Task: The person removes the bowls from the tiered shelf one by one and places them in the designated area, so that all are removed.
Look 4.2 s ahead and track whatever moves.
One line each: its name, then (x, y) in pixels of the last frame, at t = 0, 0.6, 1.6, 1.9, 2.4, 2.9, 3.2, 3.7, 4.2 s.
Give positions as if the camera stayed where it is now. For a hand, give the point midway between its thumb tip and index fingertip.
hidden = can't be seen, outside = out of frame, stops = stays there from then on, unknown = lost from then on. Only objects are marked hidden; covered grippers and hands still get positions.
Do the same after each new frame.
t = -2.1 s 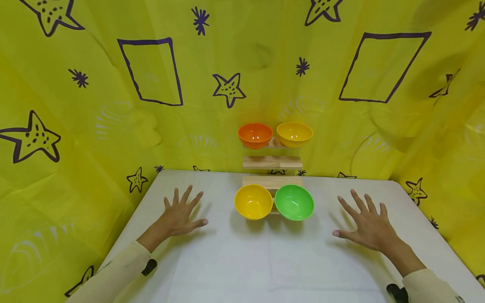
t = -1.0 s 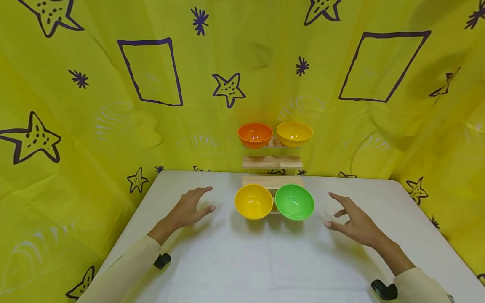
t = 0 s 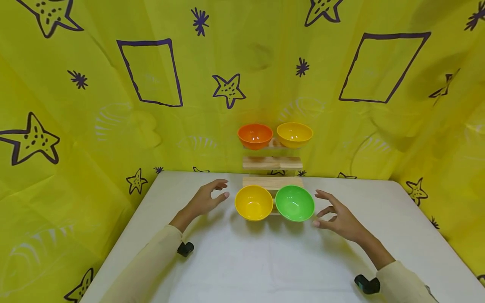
left hand: (232, 188) (238, 184) (248, 181) stops
right hand: (319, 207) (313, 206) (310, 207) stops

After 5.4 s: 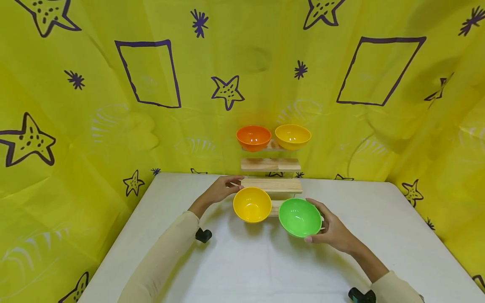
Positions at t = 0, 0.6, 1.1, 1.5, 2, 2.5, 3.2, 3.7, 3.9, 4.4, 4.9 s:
green plastic bowl: (300, 217) (299, 231) (294, 241) (288, 246) (276, 253) (265, 254) (251, 260) (242, 261) (238, 261) (228, 264) (226, 265)
right hand: (311, 219) (310, 231) (304, 240) (298, 245) (286, 251) (275, 252) (261, 257) (252, 259) (248, 258) (238, 260) (235, 260)

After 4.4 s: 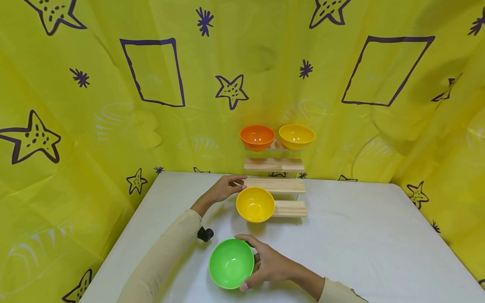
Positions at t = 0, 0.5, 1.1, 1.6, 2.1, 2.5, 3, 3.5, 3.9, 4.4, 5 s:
right hand: (241, 260) (238, 260) (238, 261) (239, 262) (241, 263) (244, 263) (257, 259) (279, 243) (288, 222) (280, 210) (268, 206)

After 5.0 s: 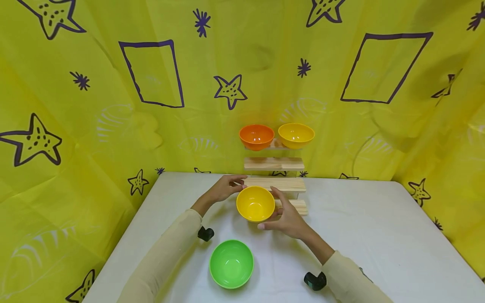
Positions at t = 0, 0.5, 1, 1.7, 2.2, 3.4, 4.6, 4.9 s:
yellow plastic bowl: (255, 204) (255, 204) (255, 204) (255, 204) (258, 204) (274, 206) (284, 219) (285, 223)
right hand: (268, 205) (265, 205) (264, 204) (263, 204) (266, 204) (282, 207) (294, 219) (295, 224)

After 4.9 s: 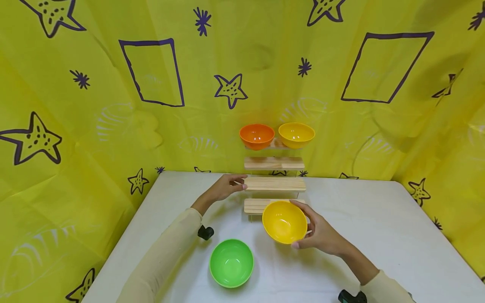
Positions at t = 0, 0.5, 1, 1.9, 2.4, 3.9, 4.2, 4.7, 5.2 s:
yellow plastic bowl: (285, 222) (286, 228) (287, 235) (284, 249) (280, 255) (278, 260) stops
right hand: (295, 223) (296, 228) (297, 235) (295, 247) (290, 252) (287, 257) (288, 257) (296, 247) (314, 204)

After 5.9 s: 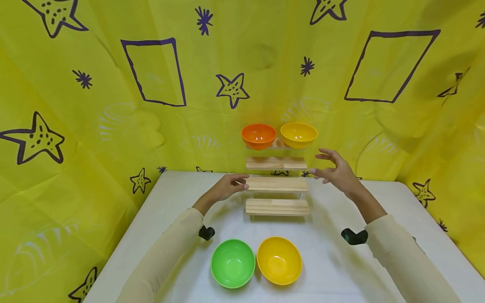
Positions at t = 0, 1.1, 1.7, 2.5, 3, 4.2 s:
yellow plastic bowl: (299, 135) (299, 135) (299, 135) (300, 136) (306, 138) (315, 167)
right hand: (320, 158) (312, 133) (308, 131) (310, 133) (317, 137) (326, 168)

